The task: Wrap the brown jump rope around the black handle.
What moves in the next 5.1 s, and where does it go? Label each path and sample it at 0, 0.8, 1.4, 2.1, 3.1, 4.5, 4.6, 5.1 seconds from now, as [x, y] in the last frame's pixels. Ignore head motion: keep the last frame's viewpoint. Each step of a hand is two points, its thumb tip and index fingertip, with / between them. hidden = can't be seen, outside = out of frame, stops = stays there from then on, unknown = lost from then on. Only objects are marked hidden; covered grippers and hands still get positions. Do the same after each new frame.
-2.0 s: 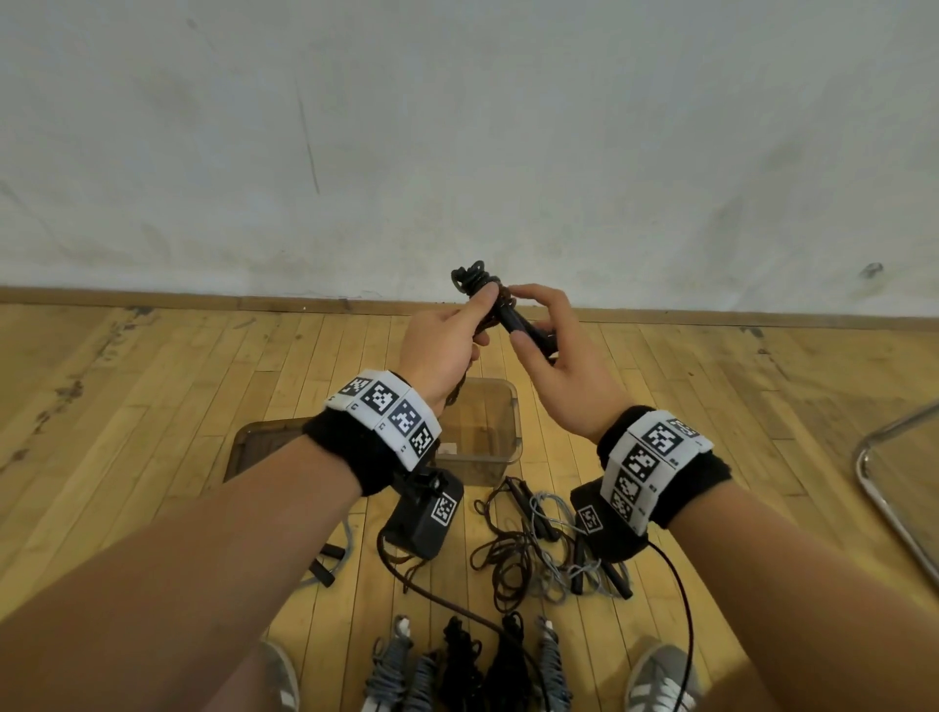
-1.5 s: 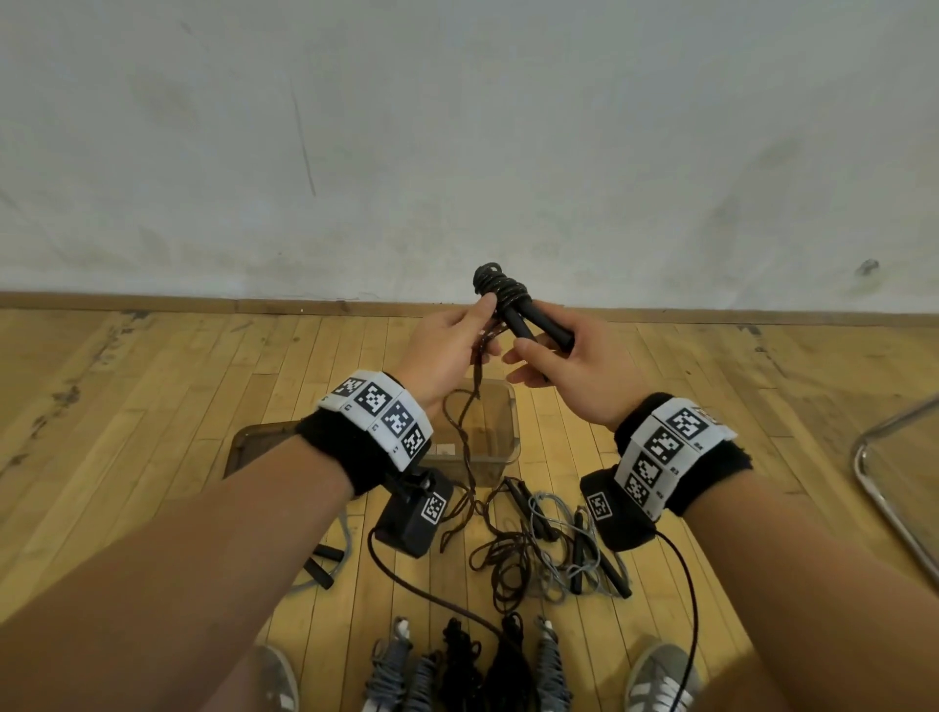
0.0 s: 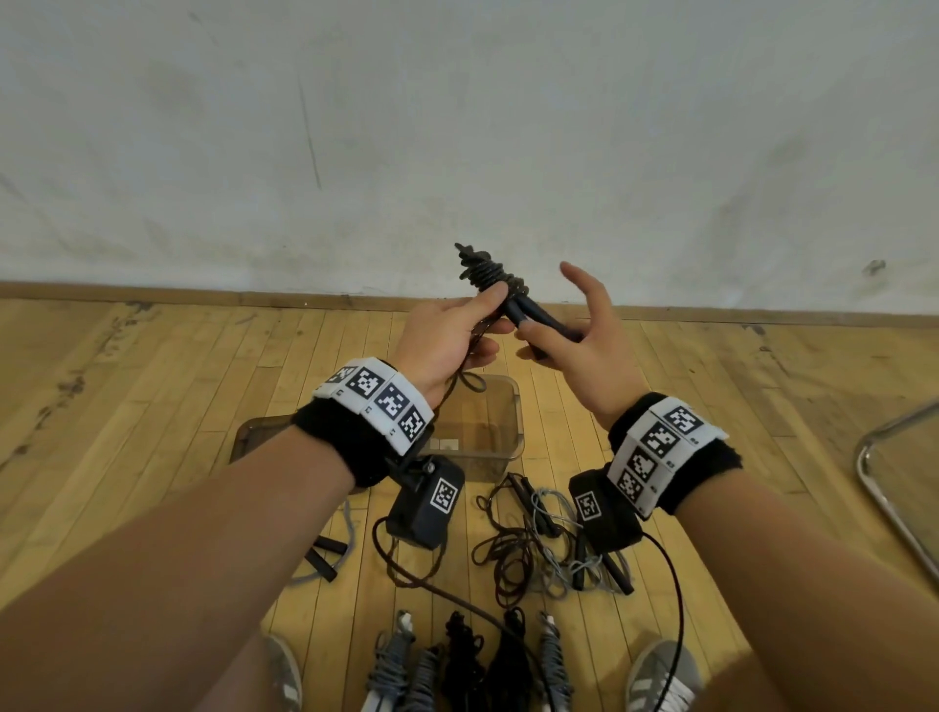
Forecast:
brown jump rope with black handles: [506, 294] [538, 287] [487, 294] [514, 287] [490, 292] [528, 298] [521, 298] [497, 301]
left hand: [500, 284]/[510, 307] [505, 312]/[511, 299] [498, 282]/[489, 310] [497, 284]/[515, 307] [495, 285]/[508, 312] [512, 297]/[520, 323] [514, 289]/[521, 323] [504, 290]/[515, 317]
right hand: [524, 323]/[561, 265] [545, 319]/[557, 263] [532, 327]/[510, 285] [521, 329]/[517, 297] [533, 320]/[517, 280] [532, 334]/[552, 293] [531, 338]/[545, 294] [527, 321]/[527, 294]

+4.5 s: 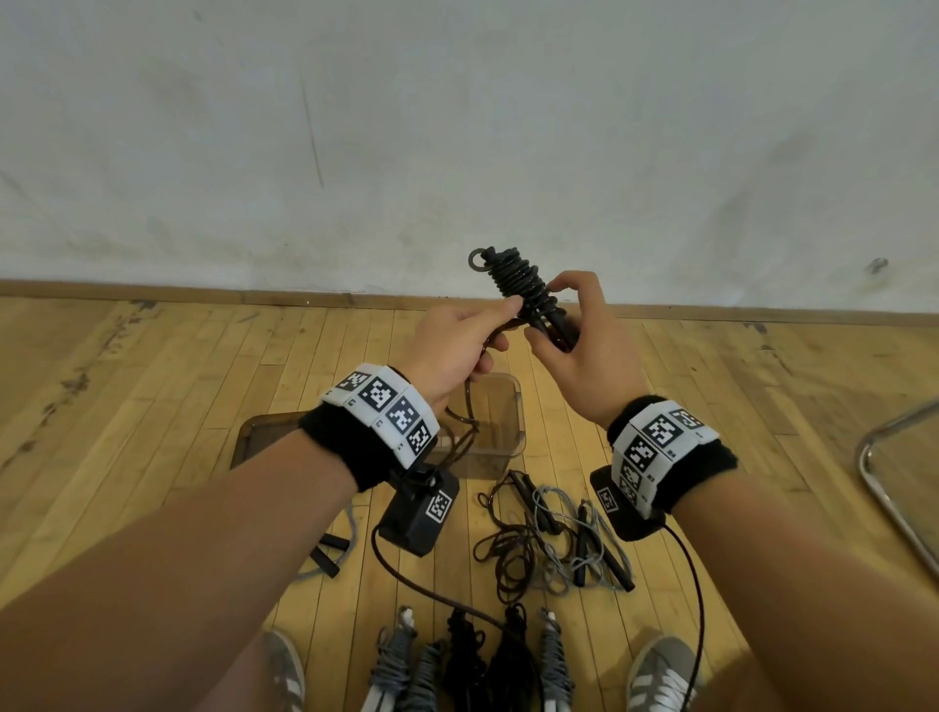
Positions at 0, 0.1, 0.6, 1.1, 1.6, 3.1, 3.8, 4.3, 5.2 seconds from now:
brown jump rope with black handles: [530, 294] [523, 294] [499, 297] [520, 299] [513, 310] [508, 305] [536, 293] [502, 297] [518, 301]
left hand: [513, 293]/[521, 319] [515, 285]/[522, 319] [505, 286]/[516, 313] [505, 303]/[503, 317] [505, 296]/[504, 320] [501, 297]/[506, 319] [503, 306]/[506, 322] [506, 288]/[509, 314] [501, 296]/[497, 323]
right hand: [533, 330]/[554, 289] [532, 334]/[547, 290] [529, 317]/[529, 290] [517, 340]/[535, 289] [500, 349]/[532, 300] [515, 329]/[506, 313] [532, 324]/[553, 278] [532, 328]/[523, 288] [525, 332]/[524, 299]

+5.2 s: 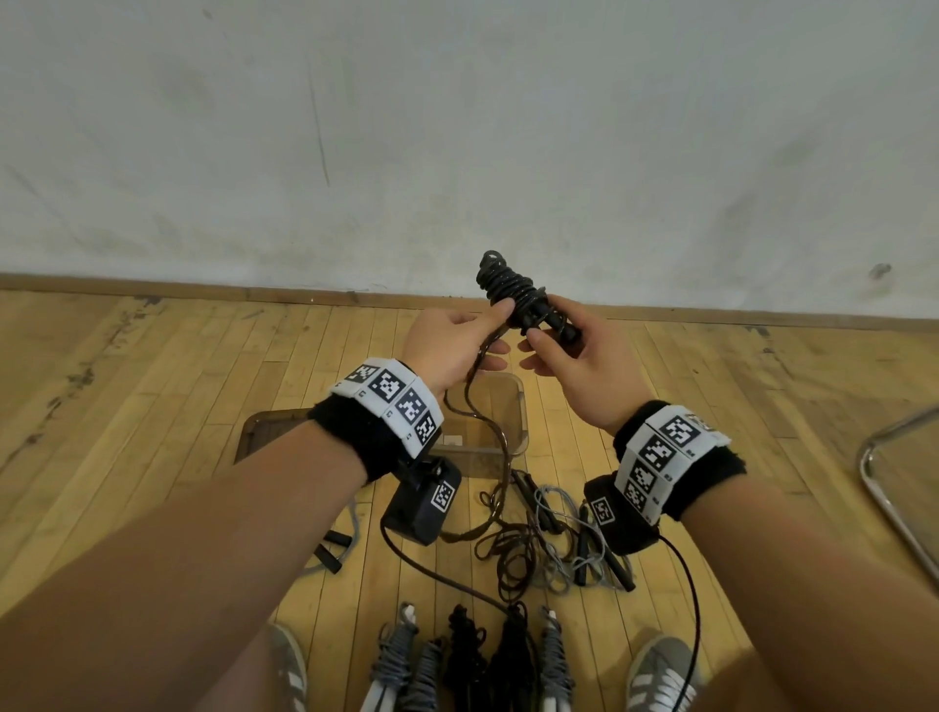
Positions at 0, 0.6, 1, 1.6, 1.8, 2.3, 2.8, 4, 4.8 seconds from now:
left hand: [509, 295]/[504, 322] [513, 284]/[508, 317] [512, 294]/[517, 311] [515, 299]/[515, 313] [517, 290]/[514, 316] [514, 293]/[508, 320] [505, 313]/[501, 323] [516, 305]/[507, 319] [520, 299]/[522, 307]
right hand: [532, 331]/[531, 298] [522, 346]/[532, 299] [524, 326]/[520, 310] [533, 331]/[543, 278] [522, 344]/[535, 283] [530, 325]/[538, 292] [522, 336]/[535, 285] [530, 333]/[551, 283] [544, 311]/[536, 294]

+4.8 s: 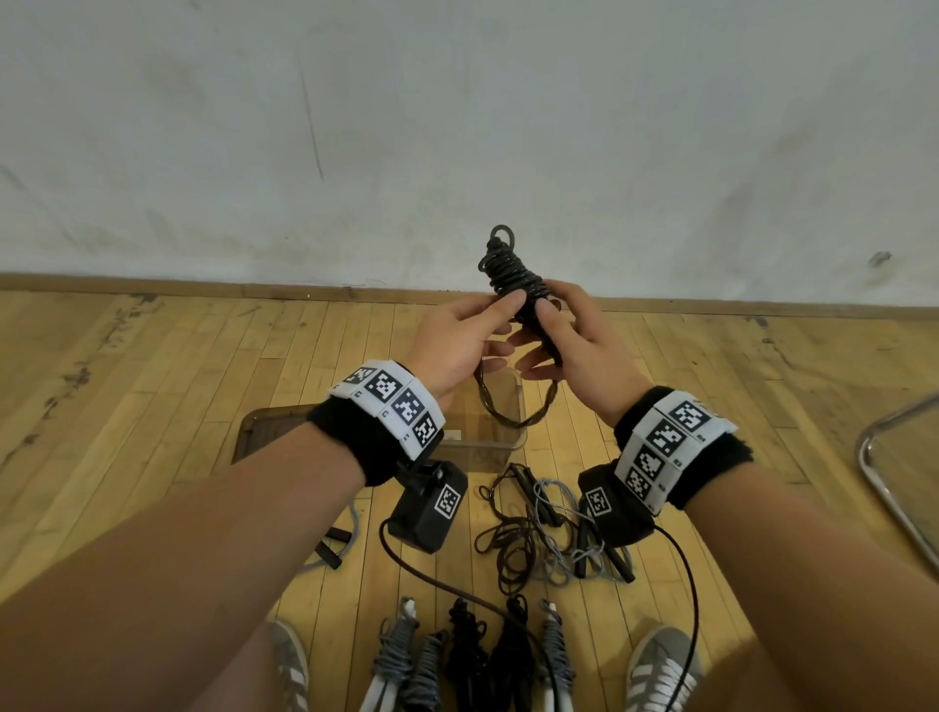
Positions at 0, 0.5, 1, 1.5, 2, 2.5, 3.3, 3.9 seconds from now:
brown jump rope with black handles: [521, 289] [534, 289] [518, 297] [521, 300] [512, 300] [531, 292] [509, 297] [541, 289]
left hand: [516, 292]/[518, 300] [512, 307]/[507, 310] stops
right hand: [540, 304]/[531, 287] [523, 322]/[552, 272] [531, 309]/[535, 280] [527, 317]/[535, 271] [520, 315]/[534, 277] [526, 318]/[544, 274] [537, 302]/[546, 254] [538, 310]/[566, 263]

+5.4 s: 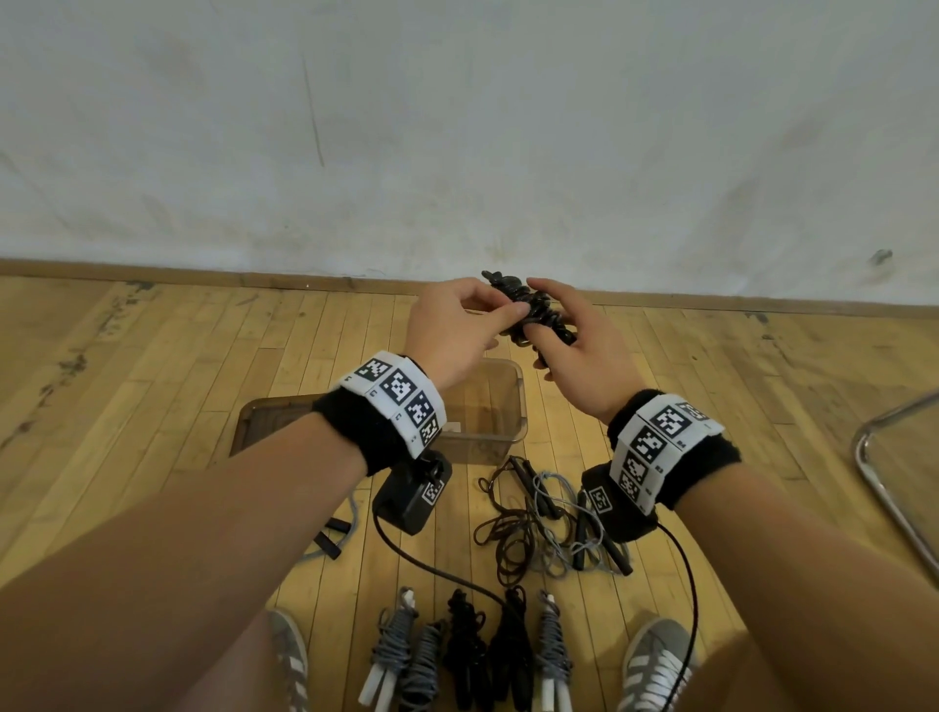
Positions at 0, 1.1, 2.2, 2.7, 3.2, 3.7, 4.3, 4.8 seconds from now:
brown jump rope with black handles: [530, 310] [549, 322] [542, 316] [560, 322] [562, 335] [547, 322] [520, 330] [491, 347]
left hand: [521, 300]/[512, 305] [539, 318]/[526, 319] [515, 302]/[508, 295] [516, 299]/[517, 303] [521, 316]/[526, 312] [480, 281]/[497, 291] [502, 284]/[505, 300] [488, 296]/[490, 306]
right hand: [527, 322]/[527, 280] [537, 309]/[548, 293] [535, 298]/[542, 291] [546, 297]/[560, 296] [549, 305]/[559, 302] [545, 301]/[558, 298] [530, 313]/[544, 281] [486, 345]/[508, 301]

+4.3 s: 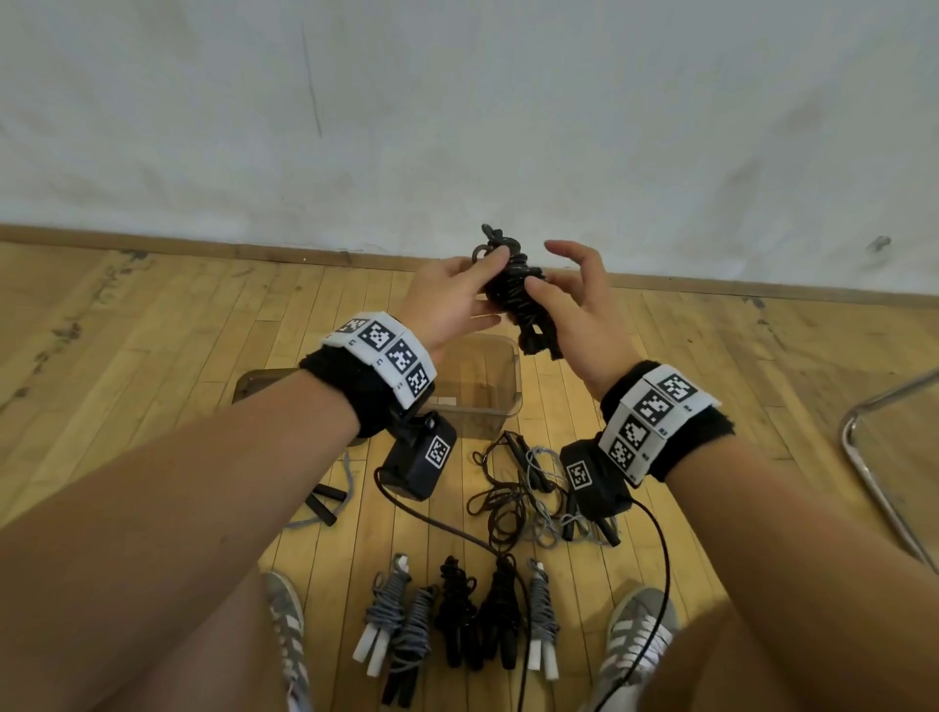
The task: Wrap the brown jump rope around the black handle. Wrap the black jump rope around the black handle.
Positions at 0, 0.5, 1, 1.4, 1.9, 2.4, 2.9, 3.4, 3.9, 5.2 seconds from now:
brown jump rope with black handles: [516, 291] [488, 308] [438, 453] [434, 489] [436, 520] stops
black jump rope with black handles: [508, 492] [508, 492] [508, 492] [508, 492] [508, 492] [516, 450] [502, 450] [502, 402] [522, 316] [525, 286]
left hand: [500, 251]/[503, 268] [486, 263]/[488, 275] [435, 437]/[430, 435] [430, 481]/[424, 493] [457, 449]/[458, 452] [500, 455]/[508, 454] [499, 458]/[504, 462] [486, 390]/[489, 398] [504, 259]/[499, 290] [505, 253]/[516, 264]
right hand: [527, 280]/[542, 249] [483, 312]/[506, 269] [435, 453]/[458, 430] [438, 498]/[449, 483] [492, 460]/[490, 453] [522, 461]/[536, 454] [499, 467]/[509, 460] [488, 408]/[487, 405] [506, 284]/[498, 288] [497, 276]/[500, 294]

